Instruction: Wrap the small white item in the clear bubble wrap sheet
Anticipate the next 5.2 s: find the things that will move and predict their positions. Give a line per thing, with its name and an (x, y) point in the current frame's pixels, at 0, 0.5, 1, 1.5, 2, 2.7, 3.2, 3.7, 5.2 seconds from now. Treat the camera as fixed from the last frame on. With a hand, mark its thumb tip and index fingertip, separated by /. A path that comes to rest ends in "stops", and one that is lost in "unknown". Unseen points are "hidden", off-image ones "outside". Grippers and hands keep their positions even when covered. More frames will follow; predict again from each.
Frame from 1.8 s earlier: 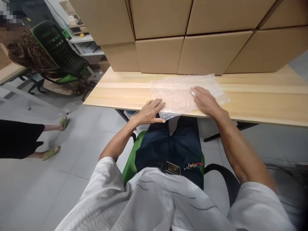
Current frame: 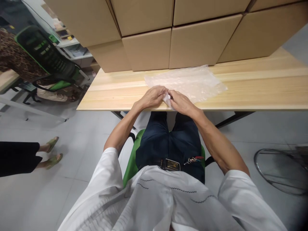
clear bubble wrap sheet: (185, 85) (187, 82) (185, 84) (185, 83) (185, 82) (187, 84) (179, 86) (179, 85) (182, 82)
small white item: (169, 97) (172, 100) (174, 102) (173, 101) (173, 100) (170, 99) (181, 103) (183, 100) (186, 94)
left hand: (163, 95)/(166, 96) (168, 96)/(169, 98) (175, 94)/(175, 97) (177, 94)/(170, 99) (175, 95)/(170, 97) (173, 92)/(170, 94) (167, 106)/(163, 105) (164, 96)/(168, 96) (173, 95)/(169, 99)
right hand: (168, 100)/(164, 95) (176, 99)/(168, 93) (175, 98)/(176, 86) (177, 96)/(174, 87) (183, 98)/(179, 97) (172, 103)/(167, 97) (182, 107)/(176, 101) (182, 105)/(179, 97) (195, 92)/(193, 94)

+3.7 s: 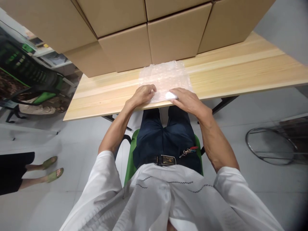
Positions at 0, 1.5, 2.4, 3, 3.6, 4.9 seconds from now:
small white item: (170, 96) (173, 89) (170, 91) (174, 91) (178, 91) (171, 90)
left hand: (152, 94)/(156, 93) (160, 92)/(157, 96) (142, 91)/(145, 89) (178, 95)/(181, 90) (170, 97)/(174, 89) (169, 83)/(168, 88)
right hand: (170, 100)/(167, 93) (181, 86)/(179, 88) (180, 87)/(180, 87) (180, 88)/(181, 88) (186, 87)/(179, 84) (174, 85)/(174, 87)

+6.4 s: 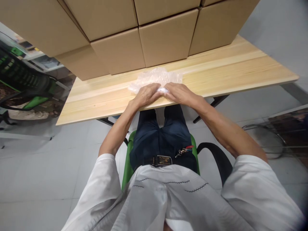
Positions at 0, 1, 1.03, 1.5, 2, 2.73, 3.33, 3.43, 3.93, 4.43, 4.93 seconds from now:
clear bubble wrap sheet: (156, 81) (157, 83) (158, 83) (161, 83) (159, 85) (156, 82) (159, 75) (158, 74) (156, 82) (149, 78) (151, 81)
left hand: (162, 92)/(161, 89) (160, 84)/(158, 84) (160, 84)/(158, 84) (165, 90)/(163, 82) (160, 79)/(158, 85) (159, 87)/(156, 79) unknown
right hand: (164, 94)/(164, 93) (165, 90)/(163, 86) (165, 90)/(162, 87) (163, 89)/(161, 84) (165, 81)/(161, 82) (166, 89)/(163, 80) (161, 82)/(161, 69) (160, 80)/(160, 64) (159, 83)/(159, 70) (152, 90)/(152, 77) (150, 92)/(148, 81)

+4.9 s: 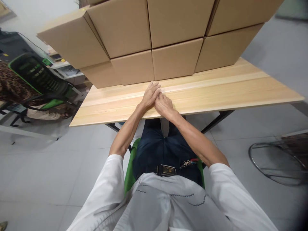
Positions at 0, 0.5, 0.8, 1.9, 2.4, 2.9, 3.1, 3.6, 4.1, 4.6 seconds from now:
clear bubble wrap sheet: (159, 92) (158, 93) (159, 93) hidden hidden hidden (159, 94) (155, 93) (150, 96) (154, 93)
left hand: (162, 88)/(162, 87) (162, 91)/(160, 86) (161, 93)/(160, 86) (165, 95)/(163, 83) (162, 95)/(160, 84) (161, 96)/(160, 84) (163, 100)/(158, 87) (163, 107)/(158, 95) (161, 109)/(158, 102) (135, 97)/(139, 112)
right hand: (158, 102)/(156, 92) (157, 106)/(156, 98) (157, 107)/(155, 103) (166, 101)/(163, 103) (165, 101)/(162, 104) (165, 101)/(163, 104) (167, 99)/(163, 102) (154, 86)/(150, 85) unknown

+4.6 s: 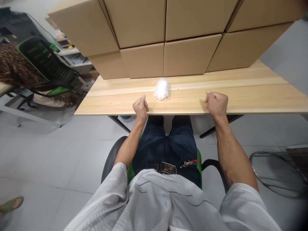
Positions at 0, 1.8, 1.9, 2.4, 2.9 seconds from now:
clear bubble wrap sheet: (162, 89) (163, 87) (164, 88) (167, 88) (170, 98)
left hand: (143, 91)/(145, 108) (172, 82)/(165, 72) (178, 81)/(171, 69) (171, 89)/(170, 81) (174, 89)/(172, 87)
right hand: (206, 91)/(206, 103) (201, 99)/(202, 105) (202, 99)/(204, 104) (204, 101)/(205, 104) (186, 103)/(186, 93)

